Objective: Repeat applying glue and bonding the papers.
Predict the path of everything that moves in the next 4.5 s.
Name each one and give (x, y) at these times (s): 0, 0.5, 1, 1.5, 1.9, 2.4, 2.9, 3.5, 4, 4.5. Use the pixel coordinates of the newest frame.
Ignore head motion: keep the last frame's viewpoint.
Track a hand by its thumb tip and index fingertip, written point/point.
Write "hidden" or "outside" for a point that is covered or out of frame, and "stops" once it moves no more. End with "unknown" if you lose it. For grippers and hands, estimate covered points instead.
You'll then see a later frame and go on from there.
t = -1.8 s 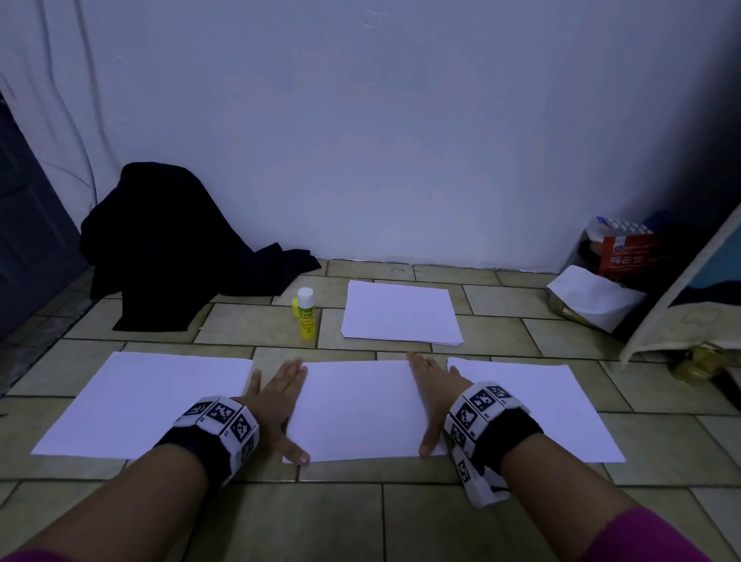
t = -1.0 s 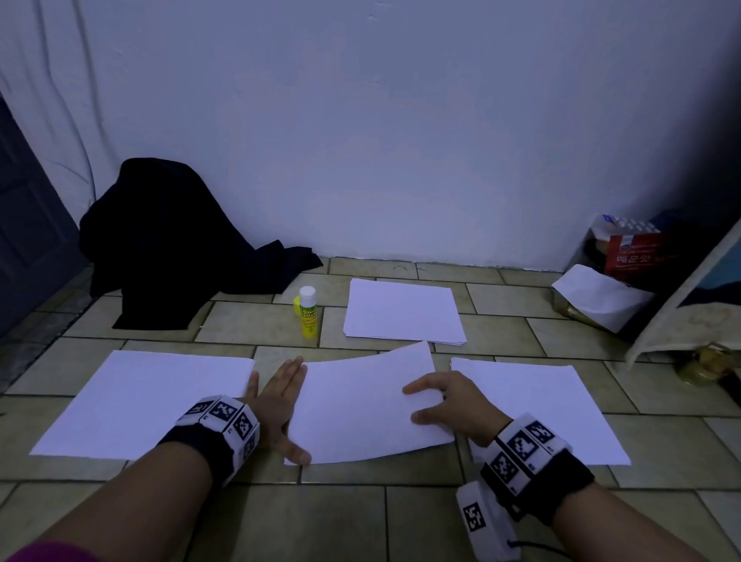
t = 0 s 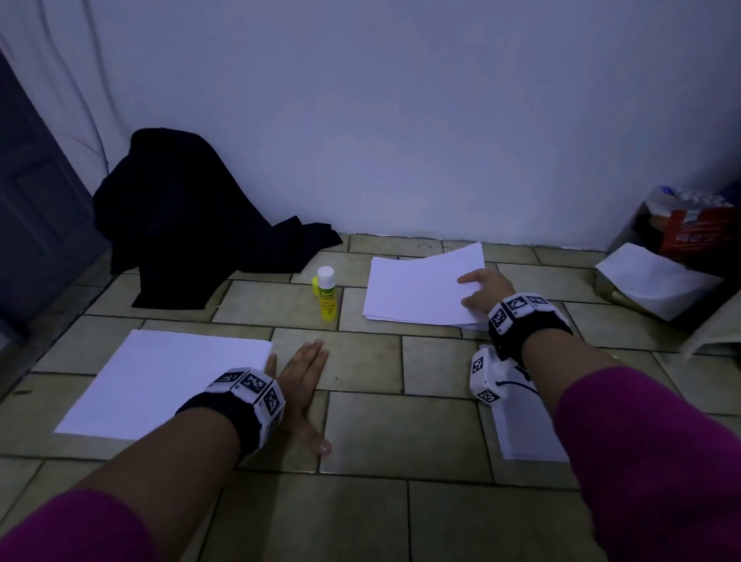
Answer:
white paper sheet: (164, 382) (164, 382) (164, 382) (164, 382) (164, 382) (173, 380) (205, 314) (349, 390) (369, 397) (363, 403)
right hand: (465, 299)/(461, 283) (468, 308)/(462, 294) (473, 325)/(490, 328) (478, 464)/(508, 363) (469, 465)/(508, 362) (468, 466)/(507, 362) (469, 465)/(508, 362) (469, 451)/(509, 363) (412, 331)/(434, 311) (326, 299)/(336, 291)

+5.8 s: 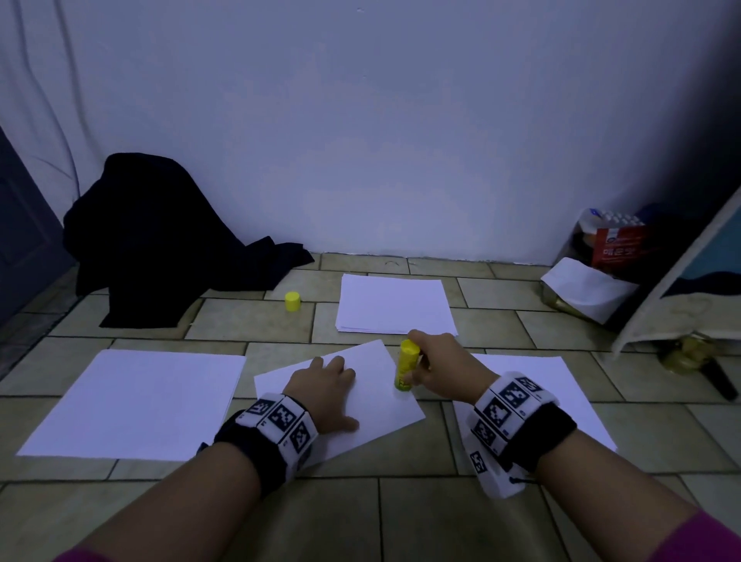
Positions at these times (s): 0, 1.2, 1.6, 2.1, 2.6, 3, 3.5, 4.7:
white paper sheet: (351, 400) (346, 416) (340, 417) (351, 416) (349, 408) (347, 408) (348, 411) (357, 419)
yellow glue stick: (406, 365) (352, 322) (366, 351) (414, 387) (397, 332) (382, 328) (413, 372) (347, 337)
left hand: (360, 421)/(348, 378) (339, 400)/(337, 372) (331, 387)/(326, 373) (320, 408)/(347, 376) (342, 414)/(345, 379) (341, 417)/(344, 381) (337, 405)/(360, 378) (332, 408)/(332, 377)
right hand: (405, 376)/(409, 359) (356, 322)/(353, 307) (374, 351)/(360, 338) (416, 388)/(400, 370) (399, 331)/(396, 314) (388, 329)/(381, 313) (415, 368)/(404, 353) (352, 336)/(346, 320)

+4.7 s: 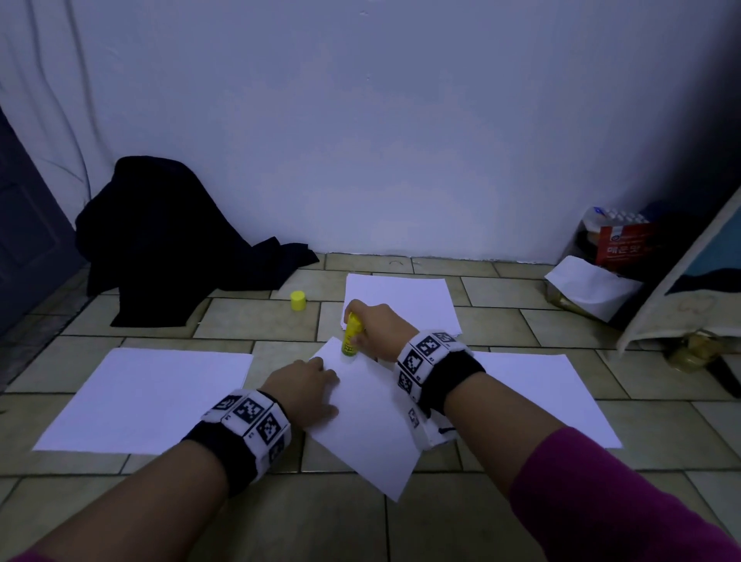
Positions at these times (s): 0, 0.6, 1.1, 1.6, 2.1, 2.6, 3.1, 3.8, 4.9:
white paper sheet: (362, 415) (362, 415) (368, 394) (361, 391) stops
white paper sheet: (542, 392) (542, 392) (542, 392) (542, 392) (542, 392) (542, 392) (526, 392) (518, 387) (392, 373)
yellow glue stick: (352, 335) (430, 375) (419, 296) (324, 307) (304, 310) stops
left hand: (338, 405)/(337, 374) (323, 405)/(329, 356) (321, 415)/(320, 368) (326, 414)/(309, 363) (322, 416)/(307, 362) (315, 421)/(306, 363) (317, 434)/(306, 365) stops
right hand: (357, 334)/(351, 318) (431, 381)/(418, 362) (427, 295)/(434, 298) (320, 320)/(326, 304) (306, 319)/(308, 300) (386, 365)/(406, 316) (474, 432)/(501, 361) (491, 395)/(493, 382) (355, 384)/(366, 343)

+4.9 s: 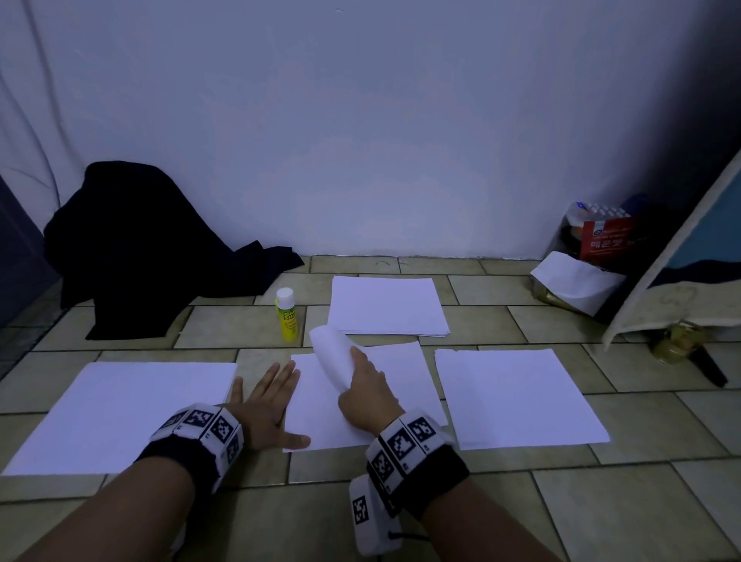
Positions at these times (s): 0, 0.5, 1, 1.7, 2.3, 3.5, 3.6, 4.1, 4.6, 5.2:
white paper sheet: (376, 380) (377, 384) (377, 386) (376, 389) (376, 388) (365, 393) (366, 393) (364, 398) (365, 397) (359, 398)
left hand: (308, 442)/(293, 371) (309, 442)/(294, 371) (308, 442)/(293, 372) (309, 442)/(293, 372) (310, 442)/(293, 371) (305, 443)/(291, 372) (306, 443)/(292, 371) (293, 477)/(288, 362) (321, 445)/(301, 364) (317, 449)/(299, 364)
right hand: (343, 390)/(353, 346) (339, 394)/(351, 349) (324, 403)/(351, 354) (324, 398)/(347, 359) (317, 401)/(340, 362) (307, 413)/(326, 384) (305, 411)/(327, 383) (330, 418)/(324, 384) (318, 428)/(327, 387) (318, 422)/(338, 358)

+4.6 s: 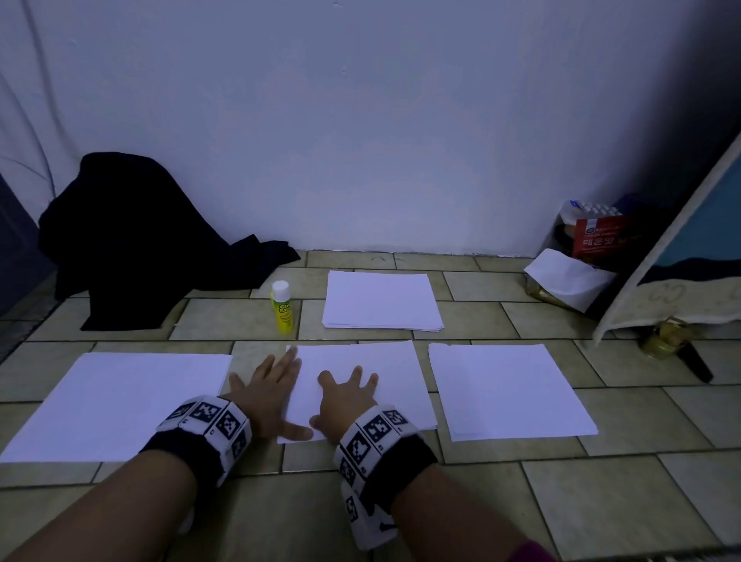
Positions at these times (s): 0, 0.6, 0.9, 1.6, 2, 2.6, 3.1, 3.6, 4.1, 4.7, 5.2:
white paper sheet: (358, 388) (352, 389) (350, 390) (338, 413) (342, 440) (352, 435) (350, 430) (351, 407) (340, 398) (340, 402) (342, 432)
left hand: (315, 435)/(295, 356) (311, 439)/(294, 356) (306, 446)/(294, 356) (312, 394)/(304, 379) (326, 453)/(302, 363) (326, 444)/(295, 366) (319, 417)/(288, 367) (307, 440)/(297, 373) (305, 453)/(290, 359) (325, 402)/(292, 370) (326, 409)/(319, 382)
right hand: (312, 419)/(321, 380) (312, 413)/(333, 351) (357, 408)/(395, 341) (349, 390)/(358, 368) (323, 419)/(340, 371) (328, 393)/(322, 362) (357, 386)/(371, 355) (311, 405)/(314, 372) (323, 406)/(325, 351) (358, 392)/(384, 360) (323, 394)/(349, 356)

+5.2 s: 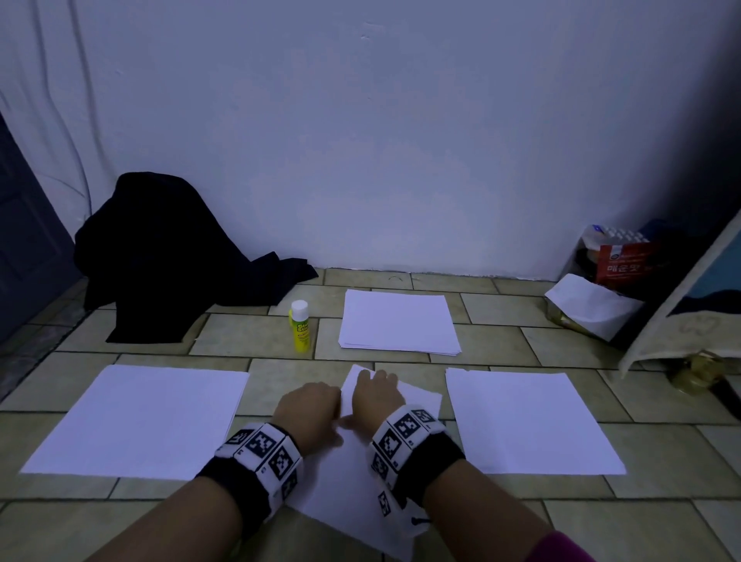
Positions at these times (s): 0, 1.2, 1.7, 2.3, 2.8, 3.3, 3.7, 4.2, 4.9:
white paper sheet: (357, 458) (355, 420) (362, 416) (366, 414) (370, 411) (408, 306) (400, 318) stops
left hand: (341, 432)/(335, 404) (324, 448)/(330, 384) (317, 456)/(317, 375) (321, 468)/(304, 371) (327, 469)/(302, 371) (321, 458)/(303, 370) unknown
right hand: (338, 417)/(365, 378) (365, 411)/(349, 380) (408, 443)/(418, 359) (403, 434)/(417, 344) (417, 416)/(406, 391) (460, 320)/(453, 299) (454, 324)/(443, 311) (437, 336)/(434, 317) (434, 410)/(455, 386)

